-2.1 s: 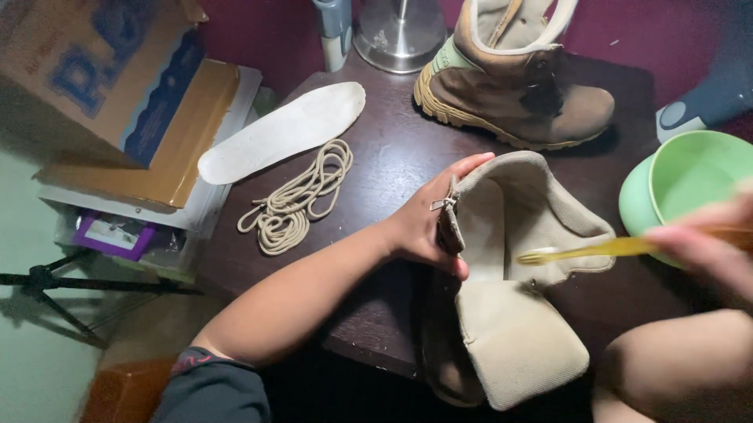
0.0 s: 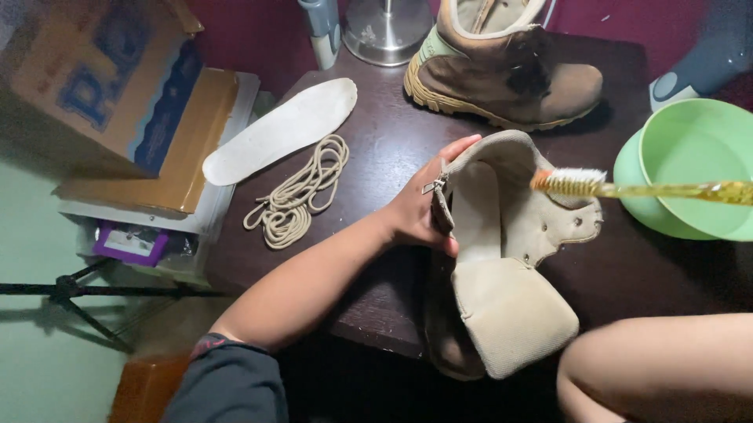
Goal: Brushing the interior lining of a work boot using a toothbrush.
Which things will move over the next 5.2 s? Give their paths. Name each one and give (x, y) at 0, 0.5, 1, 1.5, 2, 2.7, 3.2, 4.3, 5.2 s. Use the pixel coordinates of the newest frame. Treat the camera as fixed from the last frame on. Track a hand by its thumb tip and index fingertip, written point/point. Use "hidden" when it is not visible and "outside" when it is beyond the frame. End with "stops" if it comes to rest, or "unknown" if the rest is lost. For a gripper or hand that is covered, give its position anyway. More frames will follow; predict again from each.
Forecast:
yellow toothbrush: hidden hidden (650, 219) (655, 180) (680, 231) (627, 165) (526, 187) hidden (536, 146)

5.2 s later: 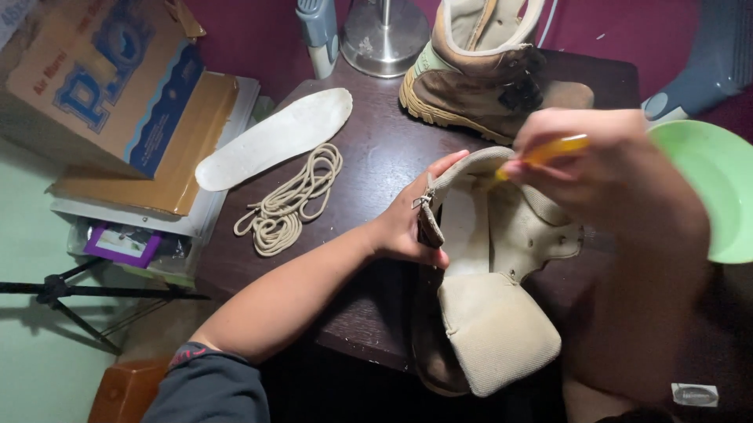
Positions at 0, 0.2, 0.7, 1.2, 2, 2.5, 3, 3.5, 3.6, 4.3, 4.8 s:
yellow toothbrush: (529, 160) (527, 160) (479, 178) (615, 213) (567, 217) (582, 186) (504, 186) (476, 189) (475, 186) (480, 177) (537, 216)
unlaced brown work boot with beige lining and folded-out tongue: (491, 269) (488, 268) (482, 269) (488, 267) (461, 257) (455, 257) (455, 258) (450, 255) (445, 252) (445, 253) (440, 245)
left hand: (445, 262)/(460, 155) (446, 265)/(460, 155) (447, 264)/(457, 155) (449, 264)/(459, 156) (422, 225)/(464, 141) (416, 224)/(469, 156) (421, 224)/(461, 138) (412, 212)/(460, 139) (409, 207)/(460, 140) (411, 203)/(450, 152) (411, 190)/(461, 145)
right hand: (509, 171)/(531, 176) (516, 169)/(535, 173) (475, 181)/(461, 179) (640, 241)/(619, 232) (561, 227)/(552, 224) (570, 201)/(572, 197) (487, 196)/(498, 197) (469, 199)/(477, 205) (463, 196)/(452, 187) (464, 192)/(473, 197) (524, 215)/(530, 230)

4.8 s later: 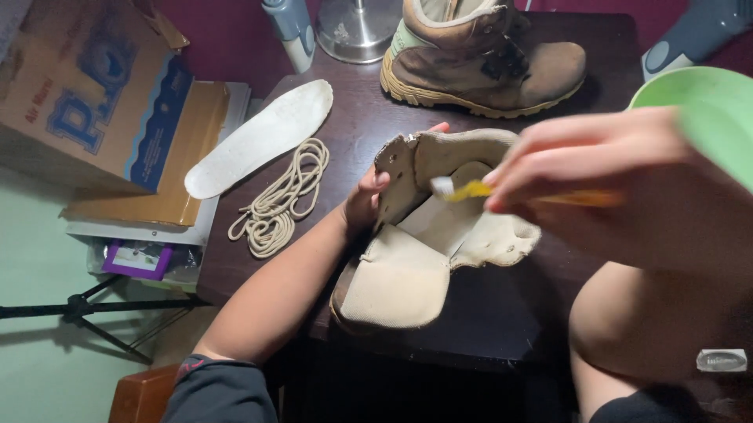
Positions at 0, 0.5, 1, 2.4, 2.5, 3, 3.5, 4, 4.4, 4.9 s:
yellow toothbrush: (512, 193) (541, 128) (456, 162) (446, 174) (499, 146) (440, 178) (551, 75) (434, 177) (454, 179) (532, 110)
left hand: (390, 178)/(444, 126) (389, 177)/(429, 137) (385, 174)/(442, 131) (381, 160)/(450, 128) (380, 161)/(452, 127) (383, 163)/(447, 135) (387, 160)/(444, 139) (386, 166)/(448, 131) (387, 163)/(452, 126) (385, 162)/(452, 125)
right hand: (498, 193)/(506, 208) (546, 161)/(546, 159) (446, 179)/(448, 178) (436, 200)/(432, 179) (497, 175)/(497, 156) (444, 191)/(438, 169) (568, 94)/(562, 80) (430, 195)/(428, 179) (450, 207)/(446, 188) (541, 105)/(565, 87)

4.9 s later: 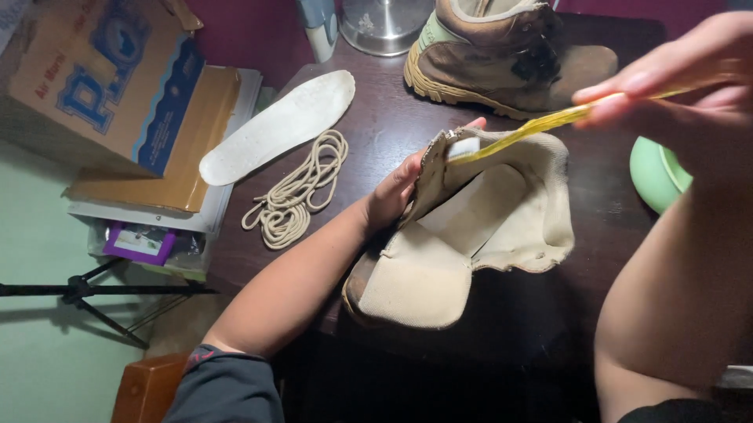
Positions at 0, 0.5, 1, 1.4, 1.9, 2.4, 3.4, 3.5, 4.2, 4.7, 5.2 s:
yellow toothbrush: (576, 114) (509, 153) (469, 191) (620, 109) (466, 181) (545, 194) (452, 199) (477, 185) (458, 192) (573, 171) (532, 153)
left hand: (416, 159)/(481, 125) (417, 162)/(479, 126) (420, 160)/(478, 124) (418, 162)/(472, 142) (417, 163)/(477, 126) stops
right hand: (587, 109)/(615, 92) (504, 169)/(506, 150) (462, 208)/(467, 195) (639, 144)/(655, 131) (461, 198)/(459, 183) (545, 206)/(536, 190) (441, 221)/(443, 211) (468, 202)/(465, 186) (449, 213)/(448, 200) (588, 188)/(579, 185) (531, 169)/(530, 161)

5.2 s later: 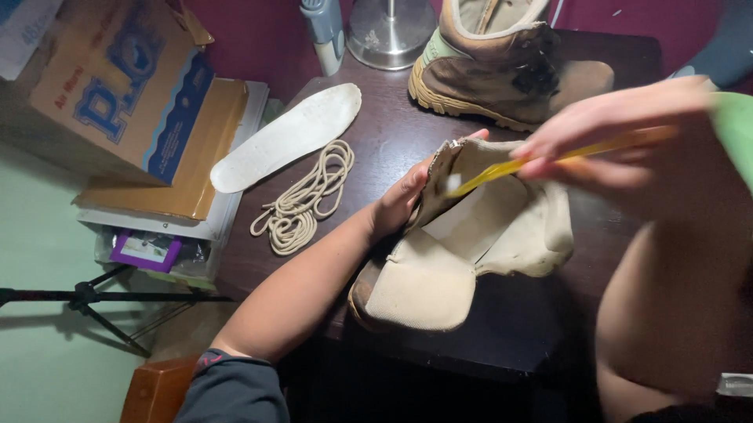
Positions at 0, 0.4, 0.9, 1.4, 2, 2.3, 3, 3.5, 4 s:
yellow toothbrush: (535, 159) (512, 190) (590, 172) (554, 163) (485, 180) (610, 157) (584, 185) (545, 173) (483, 182)
right hand: (535, 173)/(534, 166) (505, 208)/(499, 199) (607, 191)/(604, 191) (545, 183)/(544, 176) (489, 196)/(486, 185) (618, 178)/(614, 163) (604, 201)/(589, 203) (537, 192)/(533, 183) (469, 200)/(470, 191)

